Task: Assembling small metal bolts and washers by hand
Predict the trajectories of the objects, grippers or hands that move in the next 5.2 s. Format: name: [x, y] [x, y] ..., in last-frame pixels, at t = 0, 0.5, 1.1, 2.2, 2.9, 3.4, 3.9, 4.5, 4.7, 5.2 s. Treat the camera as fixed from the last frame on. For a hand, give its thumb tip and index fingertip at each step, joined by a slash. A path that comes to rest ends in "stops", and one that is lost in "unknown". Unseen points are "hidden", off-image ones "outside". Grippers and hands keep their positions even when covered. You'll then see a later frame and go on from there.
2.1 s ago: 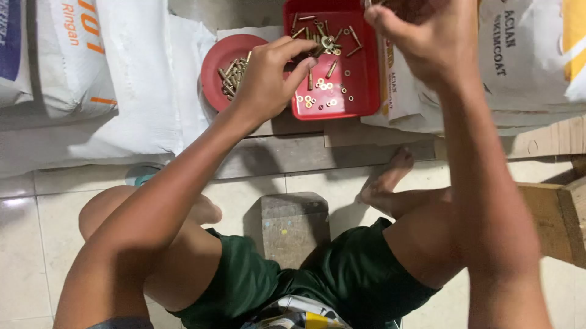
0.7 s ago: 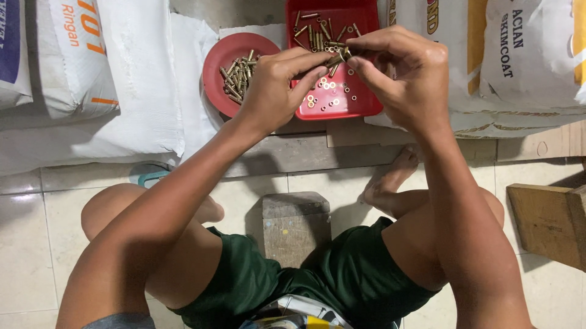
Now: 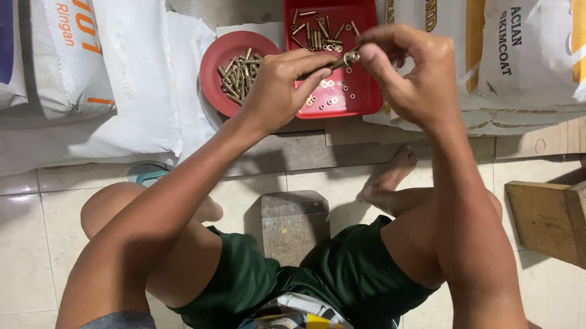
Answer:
brass anchor bolt with washer: [341, 62] [340, 65] [338, 64] [303, 51] hidden hidden hidden hidden hidden hidden
small brass nut: [355, 56] [353, 59] [351, 60] [316, 48] hidden hidden hidden hidden hidden hidden
brass anchor bolt: hidden hidden hidden hidden hidden hidden [336, 74] [347, 61] [352, 56] [367, 39]
left hand: [325, 74]/[333, 59] [327, 75]/[334, 62] [324, 74]/[331, 59] [289, 58]/[294, 46] [242, 62]/[239, 35] [310, 63]/[314, 51] [312, 87]/[315, 80] [307, 97]/[311, 90] [307, 91]/[314, 93] [334, 51]/[337, 34]
right hand: [362, 50]/[358, 40] [356, 68]/[356, 55] [353, 75]/[351, 48] [316, 57]/[320, 55] [278, 49]/[285, 33] [335, 74]/[336, 67] [325, 98]/[324, 87] [339, 91]/[336, 85] [348, 71]/[341, 84] [381, 30]/[379, 25]

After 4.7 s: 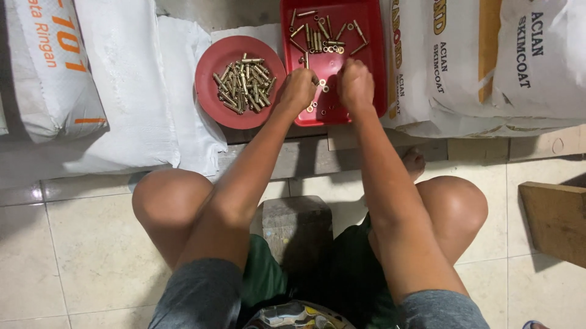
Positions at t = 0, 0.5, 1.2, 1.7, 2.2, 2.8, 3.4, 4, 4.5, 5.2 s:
brass anchor bolt: hidden [333, 42] [313, 78] [320, 77] [328, 75] [300, 95] [300, 89] [296, 61] [301, 63] [296, 70]
brass anchor bolt: [355, 49] [370, 32] [398, 47] [371, 53] [375, 52] [343, 62] [313, 71] stops
flat brass washer: hidden hidden hidden hidden hidden hidden hidden [313, 47] [305, 63] [299, 68]
left hand: [309, 85]/[316, 88] [335, 46]/[338, 26] [302, 84]/[317, 82] [316, 92]/[316, 77] [322, 88]/[333, 61] [295, 103]/[304, 93] [293, 88]/[300, 90] [293, 74]/[296, 61] [297, 77]/[300, 58] [296, 80]/[300, 64]
right hand: [352, 64]/[345, 77] [386, 23]/[384, 16] [412, 52]/outside [373, 63]/[381, 4] [378, 64]/[390, 4] [338, 91]/[338, 79] [334, 90]/[339, 86] [319, 50]/[320, 44] [311, 63]/[307, 55] [339, 102]/[342, 86]

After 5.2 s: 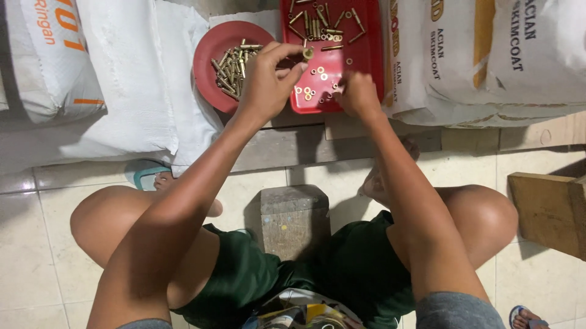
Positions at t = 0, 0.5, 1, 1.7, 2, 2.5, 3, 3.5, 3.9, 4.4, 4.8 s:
brass anchor bolt: [304, 57] [307, 65] [303, 62] [318, 69] [314, 69] [311, 70] [310, 70] [307, 70] [308, 68] [305, 67] [304, 66]
flat brass washer: [308, 54] [313, 63] [308, 59] [322, 68] [318, 68] [316, 70] [315, 68] [311, 69] [313, 67] [309, 65] [308, 64]
small brass nut: hidden hidden [330, 49] [329, 63] [324, 64] [320, 69] [320, 67] [316, 67] [317, 65] stops
left hand: [304, 66]/[308, 50] [305, 74]/[308, 59] [302, 73]/[305, 58] [314, 80]/[318, 63] [310, 79]/[314, 65] [307, 80]/[312, 67] [304, 79]/[310, 66] [303, 78]/[308, 65] [302, 78]/[307, 65] [300, 76]/[305, 64] [299, 77]/[302, 64]
right hand: [339, 95]/[343, 80] [322, 106]/[323, 98] [333, 53]/[333, 46] [333, 71]/[335, 58] [330, 72]/[331, 57] [328, 67]/[331, 62] [328, 59]/[330, 50] [322, 68]/[323, 59] [317, 54]/[325, 61] [317, 73]/[313, 46] [319, 70]/[317, 56]

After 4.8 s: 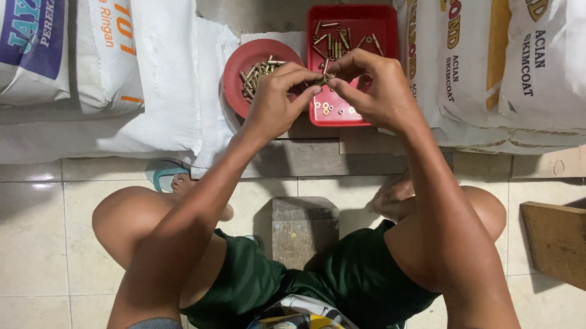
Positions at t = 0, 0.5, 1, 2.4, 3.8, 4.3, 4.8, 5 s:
brass anchor bolt: [321, 80] [323, 81] [319, 83] [309, 80] hidden hidden hidden hidden
brass anchor bolt: hidden hidden hidden hidden [339, 77] [332, 84] [342, 88] [345, 85]
left hand: [316, 90]/[320, 78] [318, 90]/[320, 77] [316, 91]/[320, 80] [308, 87]/[312, 78] [304, 90]/[304, 87] [306, 97]/[308, 94] [312, 102]/[315, 99] [313, 87]/[316, 86]
right hand: [336, 85]/[334, 72] [337, 60]/[343, 77] [333, 87]/[334, 80] [321, 81]/[321, 78] [348, 95]/[343, 80] [343, 93]/[336, 84] [343, 94]/[344, 89] [346, 95]/[344, 83]

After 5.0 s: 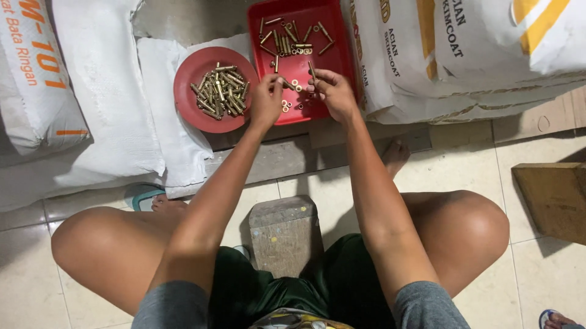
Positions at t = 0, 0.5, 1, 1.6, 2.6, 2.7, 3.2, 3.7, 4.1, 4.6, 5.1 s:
brass anchor bolt: [312, 72] outside [292, 35] [289, 33] [268, 39] [263, 39] [280, 52] [268, 55] [274, 68] [279, 87] [275, 87]
brass anchor sleeve: [287, 83] [263, 22] [269, 36] [265, 33] [256, 39] [257, 34] [281, 51] [267, 58] [276, 70] [280, 90] [277, 90]
left hand: [280, 81]/[284, 79] [243, 18]/[260, 17] [251, 42]/[262, 29] [246, 40]/[259, 25] [267, 45]/[276, 36] [263, 47]/[279, 38] [283, 69]/[289, 87] [267, 69]/[268, 66] [272, 86]/[278, 90] [278, 103]/[275, 109] [273, 103]/[272, 102]
right hand: [315, 82]/[312, 71] [293, 6]/outside [317, 49]/[309, 27] [312, 42]/[308, 29] [290, 74]/[286, 8] [288, 71]/[269, 20] [289, 79]/[276, 30] [281, 52]/[272, 38] [271, 49]/[265, 39] [311, 82]/[316, 76] [315, 88]/[316, 83]

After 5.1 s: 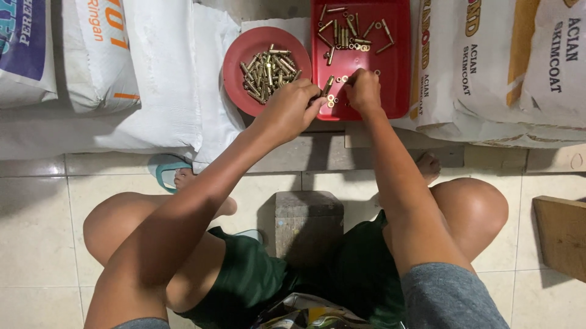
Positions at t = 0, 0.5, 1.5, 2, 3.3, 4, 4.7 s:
brass anchor bolt: [327, 88] [329, 65] [346, 74] [338, 60] [343, 66] [348, 76] [350, 77]
brass anchor sleeve: [326, 90] [327, 71] [345, 77] [337, 64] [340, 68] [345, 78] [348, 79]
flat brass washer: [345, 80] [361, 37] [354, 66] [341, 50] [351, 58] [354, 71] [357, 71]
small brass nut: hidden hidden hidden hidden [383, 55] [361, 72] [363, 72]
left hand: [319, 104]/[317, 102] [322, 84]/[321, 83] [338, 84]/[337, 81] [332, 74]/[326, 75] [333, 76]/[334, 67] [334, 87]/[337, 79] [326, 92]/[339, 78]
right hand: [348, 88]/[350, 83] [364, 37]/[365, 34] [362, 70]/[360, 57] [362, 61]/[365, 55] [384, 66]/[385, 46] [366, 79]/[366, 65] [368, 67]/[382, 70]

